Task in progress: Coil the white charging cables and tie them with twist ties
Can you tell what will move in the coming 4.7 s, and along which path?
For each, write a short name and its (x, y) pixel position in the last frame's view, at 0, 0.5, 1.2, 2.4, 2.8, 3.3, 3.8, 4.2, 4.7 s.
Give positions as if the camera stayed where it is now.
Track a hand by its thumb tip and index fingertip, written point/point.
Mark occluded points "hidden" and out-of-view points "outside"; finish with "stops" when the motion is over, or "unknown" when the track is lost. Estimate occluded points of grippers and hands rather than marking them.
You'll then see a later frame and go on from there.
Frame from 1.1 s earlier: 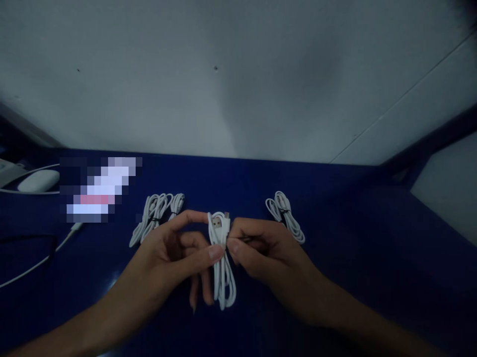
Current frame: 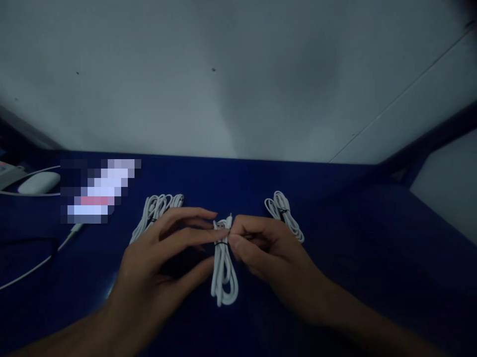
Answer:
coiled white charging cable: (223, 255) (221, 245) (224, 257) (221, 245) (220, 246) (223, 250) stops
left hand: (221, 255)/(228, 238) (223, 251)/(220, 268) (218, 244)/(235, 256) (218, 244)/(219, 255) (214, 245)/(217, 250) (217, 260)/(216, 255) (226, 262)/(221, 259) (224, 267)/(223, 258) (225, 266)/(222, 256)
right hand: (223, 248)/(242, 267) (225, 247)/(241, 269) (228, 255)/(246, 282) (232, 253)/(237, 262) (231, 247)/(236, 261) (227, 265)/(233, 262) (227, 283)/(238, 266) (230, 291)/(239, 264) (228, 298)/(238, 264)

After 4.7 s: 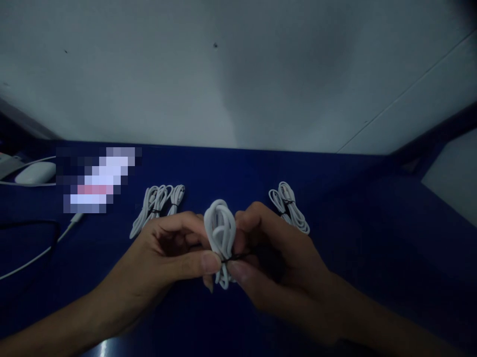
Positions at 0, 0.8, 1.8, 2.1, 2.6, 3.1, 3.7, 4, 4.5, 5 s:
coiled white charging cable: (221, 247) (218, 238) (217, 239) (218, 245) (213, 243) (212, 242) (213, 290) (213, 245) (213, 236) (215, 247)
left hand: (224, 266)/(220, 253) (211, 239)/(215, 239) (223, 249)/(219, 240) (216, 240)/(216, 246) (216, 249)/(207, 231) (214, 250)/(211, 235) (226, 310)/(211, 284) (217, 257)/(215, 256) (208, 246)/(220, 246) (210, 245)/(226, 259)
right hand: (227, 298)/(238, 264) (231, 257)/(235, 256) (226, 239)/(236, 252) (230, 243)/(238, 259) (234, 239)/(230, 259) (225, 245)/(230, 261) (214, 296)/(231, 313) (214, 249)/(234, 272) (221, 244)/(228, 273) (215, 259)/(243, 274)

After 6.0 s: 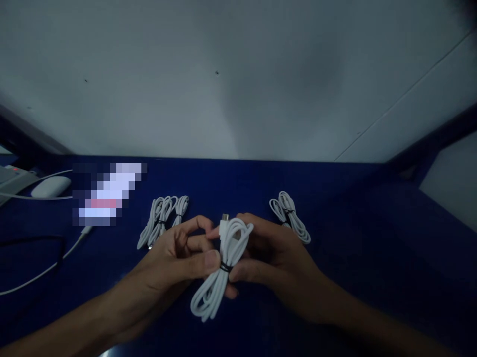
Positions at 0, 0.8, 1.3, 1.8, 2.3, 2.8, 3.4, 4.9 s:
coiled white charging cable: (223, 268) (233, 233) (236, 231) (239, 253) (236, 242) (240, 249) (227, 249) (234, 259)
left hand: (225, 252)/(219, 247) (232, 268)/(226, 233) (236, 256)/(234, 258) (244, 273)/(250, 282) (238, 277)/(236, 240) (233, 266)/(244, 261) (233, 258)/(249, 254) (238, 257)/(252, 272)
right hand: (221, 283)/(218, 253) (224, 246)/(242, 248) (226, 248)/(229, 246) (227, 258)/(244, 261) (216, 259)/(246, 263) (214, 269)/(253, 270) (224, 253)/(249, 272) (224, 248)/(237, 244)

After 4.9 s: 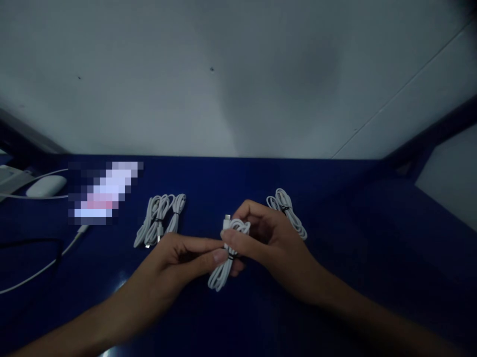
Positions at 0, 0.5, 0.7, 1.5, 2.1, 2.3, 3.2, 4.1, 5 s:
coiled white charging cable: (228, 253) (227, 254) (229, 252) (228, 253) (228, 249) (228, 253) (227, 244) (221, 246) (222, 237)
left hand: (231, 250)/(246, 265) (238, 264)/(244, 262) (236, 265)/(240, 266) (235, 257)/(239, 283) (235, 259)/(234, 279) (232, 254)/(234, 287) (233, 266)/(237, 243) (219, 252)/(222, 242) (224, 252)/(226, 232)
right hand: (218, 242)/(231, 238) (215, 247)/(234, 237) (214, 251)/(241, 240) (216, 247)/(236, 240) (212, 261)/(232, 244) (215, 264)/(238, 244) (214, 266)/(239, 244) (223, 272)/(229, 247) (219, 253)/(220, 233)

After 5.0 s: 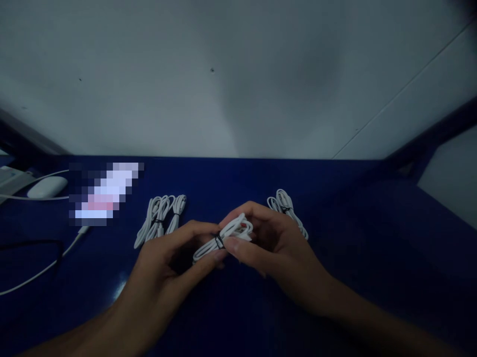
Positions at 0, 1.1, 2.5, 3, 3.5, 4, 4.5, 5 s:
coiled white charging cable: (224, 238) (231, 229) (265, 214) (262, 216) (264, 215) stops
left hand: (225, 253)/(228, 233) (234, 250)/(241, 277) (215, 237)/(232, 253) (214, 234)/(231, 250) (215, 243)/(224, 245) (202, 228)/(200, 221) (183, 219)/(177, 203) (184, 221)/(183, 207)
right hand: (220, 255)/(222, 235) (219, 245)/(227, 241) (264, 210)/(260, 199) (257, 211)/(262, 205) (260, 209)/(266, 202) (260, 211)/(265, 203) (258, 212)/(263, 203) (256, 213)/(261, 204)

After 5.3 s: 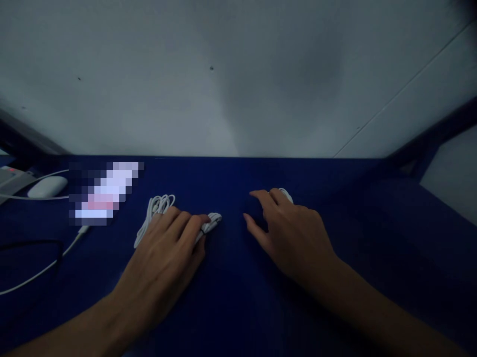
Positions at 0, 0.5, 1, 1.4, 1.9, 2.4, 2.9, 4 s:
coiled white charging cable: (205, 227) (225, 246) (224, 251) (222, 240) (225, 238) (223, 244) stops
left hand: (201, 235)/(209, 224) (214, 257)/(230, 247) (215, 256)/(229, 250) (217, 242)/(221, 230) (222, 238)/(233, 237) (223, 235)/(227, 243) (221, 238)/(230, 239) (217, 231)/(216, 237)
right hand: (249, 215)/(254, 203) (250, 213)/(253, 213) (231, 228)/(230, 244) (224, 242)/(219, 243) (230, 246)/(215, 222) (231, 251)/(214, 236) (231, 254)/(215, 229) (227, 247)/(225, 246)

